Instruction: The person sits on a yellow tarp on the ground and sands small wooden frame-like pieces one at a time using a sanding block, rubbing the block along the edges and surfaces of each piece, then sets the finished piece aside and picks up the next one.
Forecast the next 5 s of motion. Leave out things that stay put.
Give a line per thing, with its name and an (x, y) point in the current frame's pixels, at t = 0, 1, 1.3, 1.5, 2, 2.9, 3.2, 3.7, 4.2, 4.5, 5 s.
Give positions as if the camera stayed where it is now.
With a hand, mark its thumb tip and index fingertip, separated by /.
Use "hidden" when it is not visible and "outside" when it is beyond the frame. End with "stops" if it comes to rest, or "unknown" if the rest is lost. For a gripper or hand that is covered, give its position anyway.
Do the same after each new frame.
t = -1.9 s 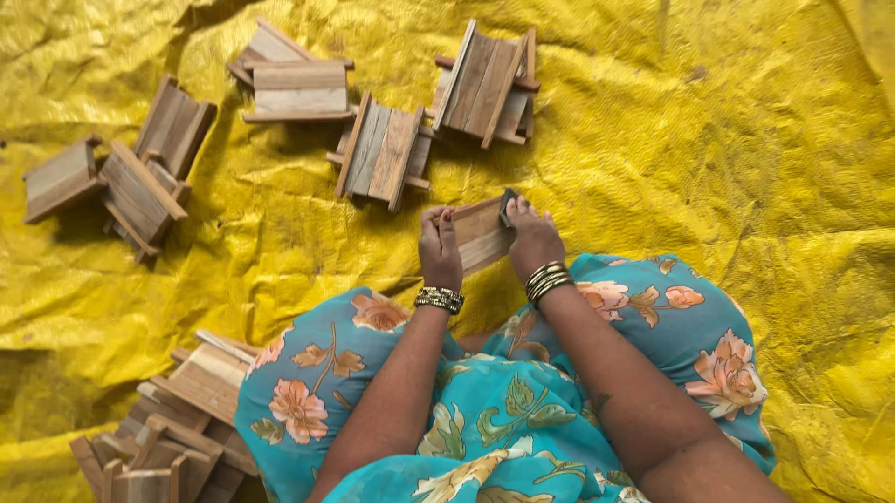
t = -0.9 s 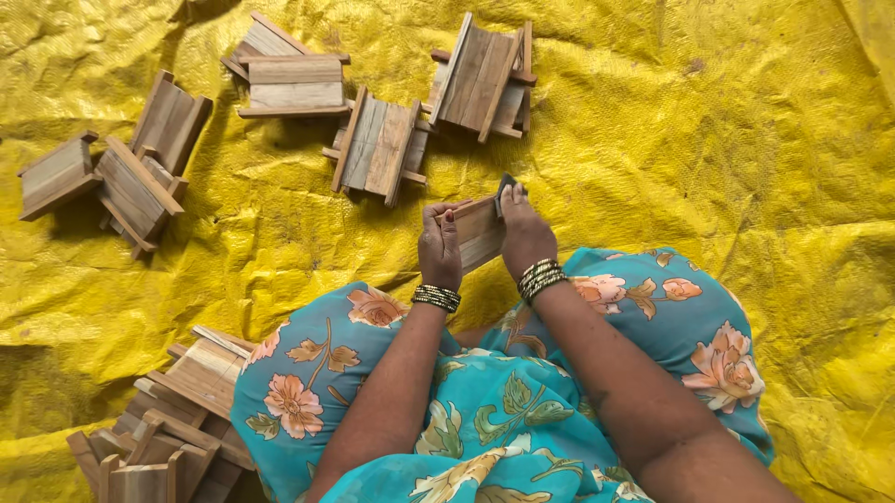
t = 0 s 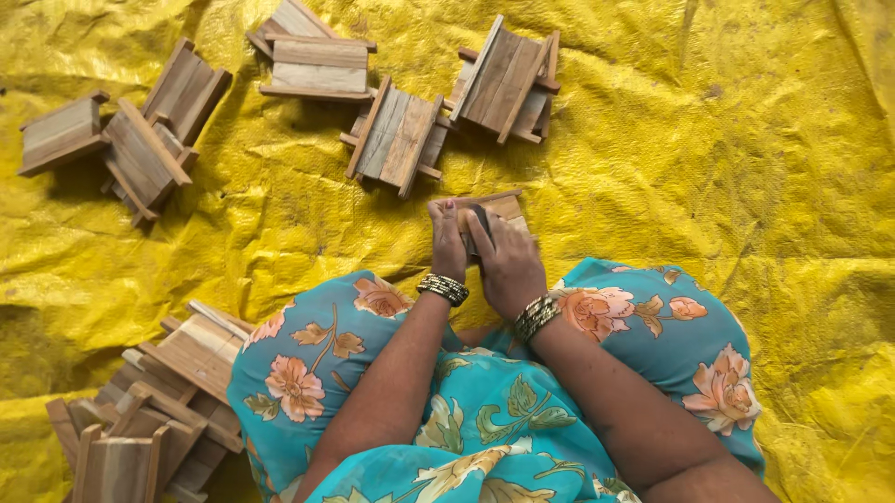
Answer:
small slatted wooden panel: (489, 224) (521, 228) (519, 226) (516, 225) (514, 223) (519, 248) (488, 229) (477, 226) stops
dark sanding block: (478, 228) (562, 181) (576, 172) (565, 194) (557, 194) (549, 199) (579, 175) (499, 218) (469, 232) (495, 228) (481, 227)
left hand: (448, 199)/(456, 206) (494, 206)/(487, 205) (488, 204)/(484, 207) (485, 203)/(481, 205) (479, 200)/(476, 202) (497, 207)/(485, 208) (461, 200)/(450, 184) (417, 195)/(447, 194) (414, 198)/(448, 197) (413, 203)/(445, 202) (427, 202)/(453, 200)
right hand: (483, 262)/(472, 211) (579, 177)/(569, 166) (603, 171)/(597, 160) (582, 186)/(576, 175) (549, 203)/(543, 189) (571, 181)/(566, 178) (608, 160)/(609, 154) (501, 243)/(501, 215) (490, 249)/(470, 218) (500, 247)/(492, 221) (493, 250)/(483, 226)

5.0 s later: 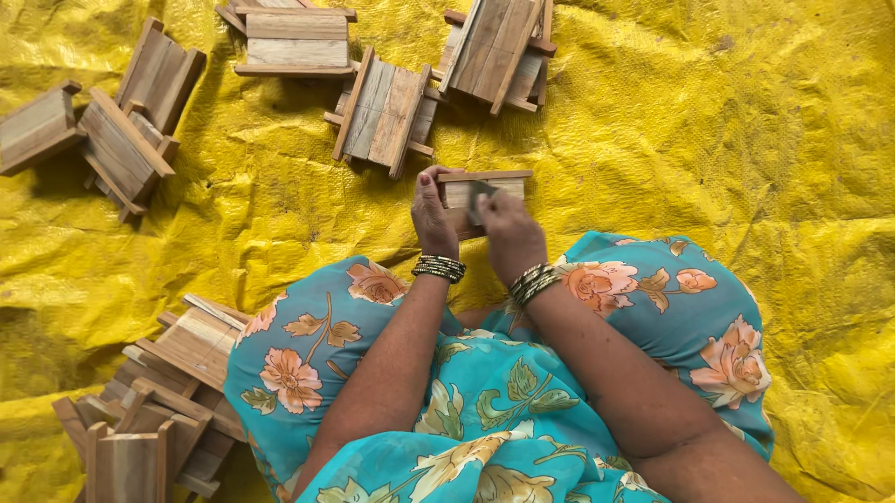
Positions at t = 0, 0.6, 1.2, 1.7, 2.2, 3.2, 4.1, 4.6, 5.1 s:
small slatted wooden panel: (478, 204) (485, 204) (489, 203) (486, 203) (486, 202) (492, 198) (494, 192) (496, 196) (499, 178)
dark sanding block: (480, 201) (521, 200) (527, 193) (517, 200) (502, 205) (536, 176) (536, 164) (537, 168) (519, 150)
left hand: (421, 178)/(449, 175) (432, 177)/(457, 172) (435, 178)/(461, 171) (431, 179)/(458, 171) (436, 178)/(460, 170) (472, 188)/(456, 170) (480, 195)/(472, 179) (479, 204)/(474, 182) (497, 179)/(488, 168)
right hand: (493, 225)/(481, 201) (524, 221)/(515, 214) (529, 203)/(528, 201) (524, 209)/(520, 202) (511, 216)/(505, 214) (540, 187)/(545, 183) (542, 188)/(529, 154) (539, 186)/(532, 151) (531, 169)/(525, 134)

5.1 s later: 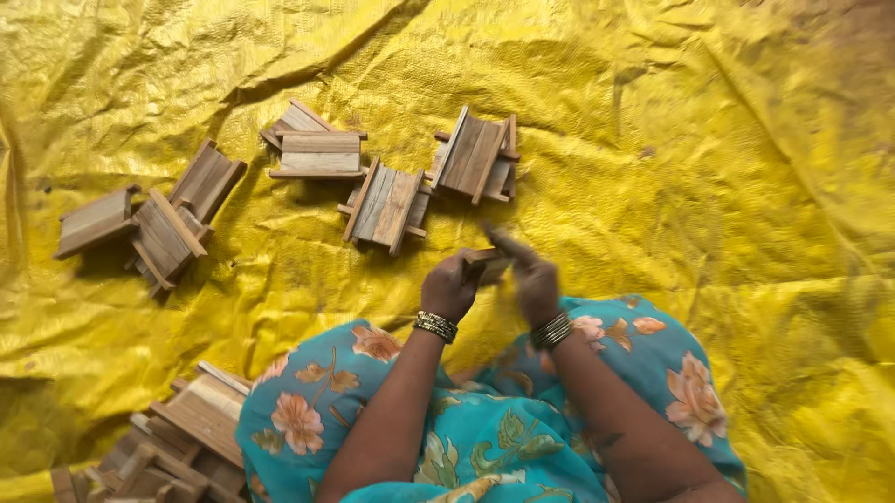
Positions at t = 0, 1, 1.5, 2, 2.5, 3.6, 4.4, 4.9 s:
small slatted wooden panel: (485, 265) (503, 281) (503, 269) (488, 272) (488, 274) (456, 277) (449, 277) (440, 284)
dark sanding block: (501, 242) hidden hidden hidden hidden (460, 272) (437, 285) (449, 268)
left hand: (484, 267)/(475, 258) (494, 281)/(489, 279) (497, 270)/(496, 267) (493, 270)/(481, 266) (490, 274)/(481, 269) (446, 264)/(431, 250) (432, 271)/(421, 258) (437, 277)/(418, 256)
right hand: (512, 257)/(504, 229) (521, 281)/(501, 244) (523, 270)/(508, 230) (503, 269)/(494, 231) (486, 270)/(492, 234) (463, 275)/(454, 241) (449, 295)/(440, 256) (461, 279)/(444, 244)

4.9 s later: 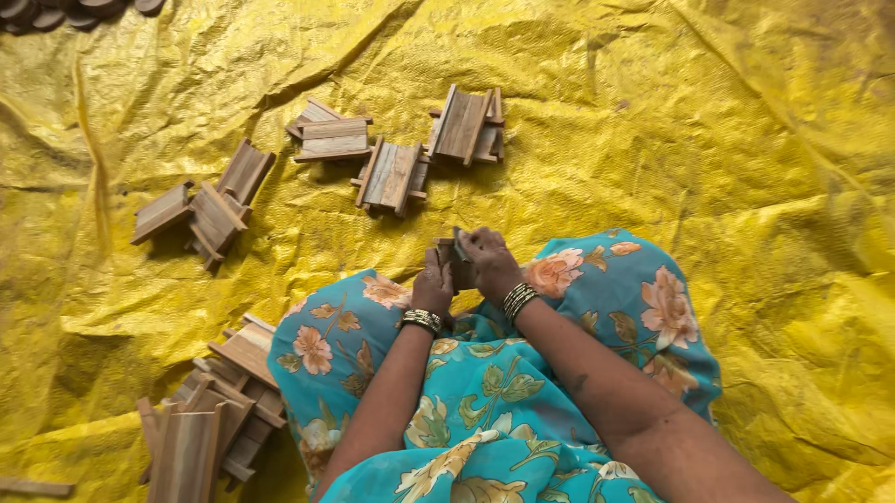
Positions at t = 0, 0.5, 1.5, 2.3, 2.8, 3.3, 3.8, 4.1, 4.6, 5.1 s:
small slatted wooden panel: (456, 265) (472, 253) (464, 238) (491, 254) (500, 258) (493, 260) (494, 259) (487, 249) (477, 247) (476, 256)
dark sanding block: (460, 246) (495, 229) (510, 258) (498, 229) (504, 240) (496, 242) (498, 245) (530, 228) (524, 230) (465, 264)
left hand: (452, 258)/(434, 241) (455, 253)/(448, 244) (468, 269)/(476, 256) (490, 265)/(487, 257) (495, 268)/(496, 261) (489, 270)/(487, 268) (491, 270)/(490, 267) (484, 255)/(479, 242) (462, 232)/(458, 232) (448, 248)/(455, 247)
right hand: (473, 256)/(454, 224) (494, 244)/(487, 215) (492, 250)/(498, 258) (507, 247)/(489, 218) (513, 251)/(495, 219) (503, 257)/(497, 225) (505, 259)/(489, 226) (516, 248)/(512, 198) (522, 229)/(519, 205) (477, 276)/(464, 247)

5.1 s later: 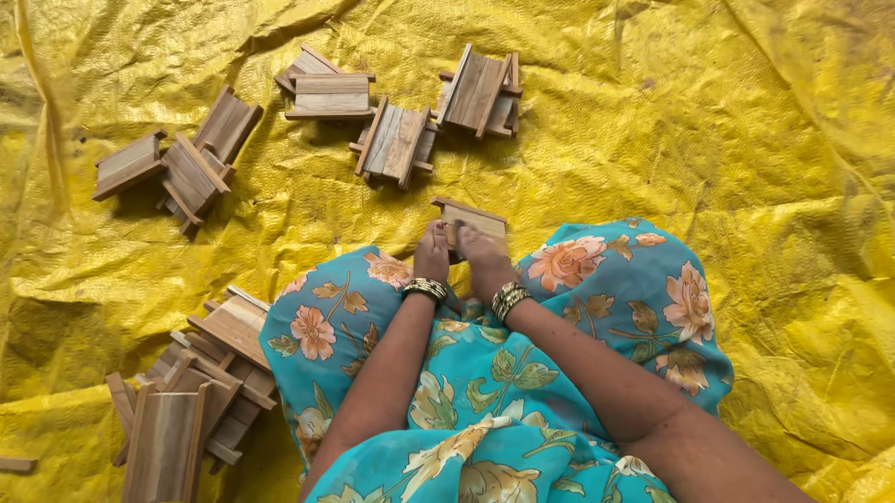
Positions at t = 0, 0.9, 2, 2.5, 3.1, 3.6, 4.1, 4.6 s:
small slatted wooden panel: (471, 231) (474, 224) (510, 188) (504, 183) (505, 160) (532, 167) (508, 185) (498, 203)
dark sanding block: (460, 238) (491, 241) hidden (533, 199) (531, 190) (563, 197) (536, 212) (533, 219)
left hand: (444, 220)/(450, 219) (448, 212)/(459, 209) (390, 196)/(423, 172) (250, 179)/(321, 102) (475, 205)/(468, 198) (445, 247)/(434, 246) (442, 276)/(435, 276) (457, 224)/(440, 200)
right hand: (472, 251)/(461, 221) (493, 249)/(488, 239) (510, 186)/(526, 154) (518, 176)/(528, 158) (530, 161)/(536, 145) (564, 180)/(570, 161) (537, 190)/(541, 169) (513, 212)/(517, 180)

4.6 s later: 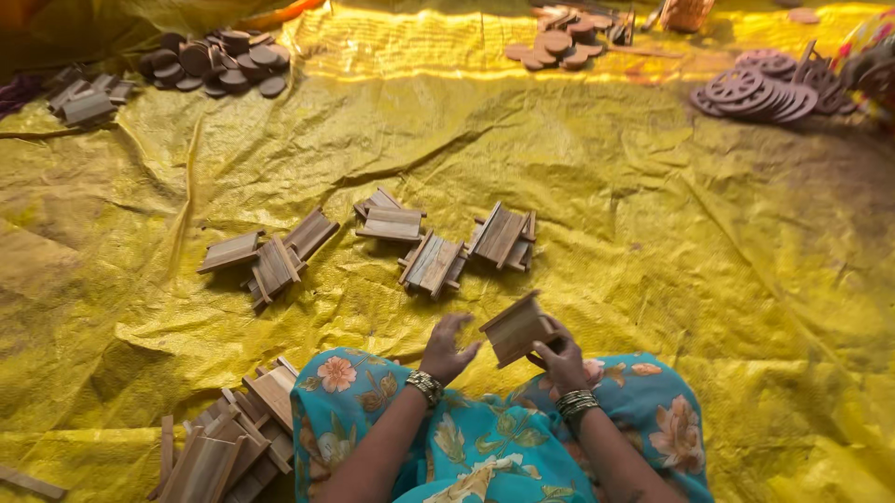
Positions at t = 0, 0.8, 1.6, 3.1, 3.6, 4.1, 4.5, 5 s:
small slatted wooden panel: (517, 330) (495, 383) (509, 380) (490, 383) (499, 377) (498, 376) (491, 384) (500, 371)
dark sanding block: (547, 348) (536, 355) (524, 352) (514, 350) (548, 357) (494, 383) (492, 371) (524, 323)
left hand: (479, 343)/(467, 319) (485, 380)/(481, 365) (502, 378)/(506, 362) (493, 392)/(496, 376) (493, 391)/(496, 366) (492, 386)/(492, 380) (495, 389)/(498, 379) (497, 379)/(497, 369)
right hand: (530, 339)/(536, 312) (543, 352)/(540, 343) (525, 387)/(507, 343) (502, 379)/(500, 342) (553, 365)/(542, 340) (501, 393)/(488, 368) (499, 377)/(492, 359) (528, 345)/(517, 315)

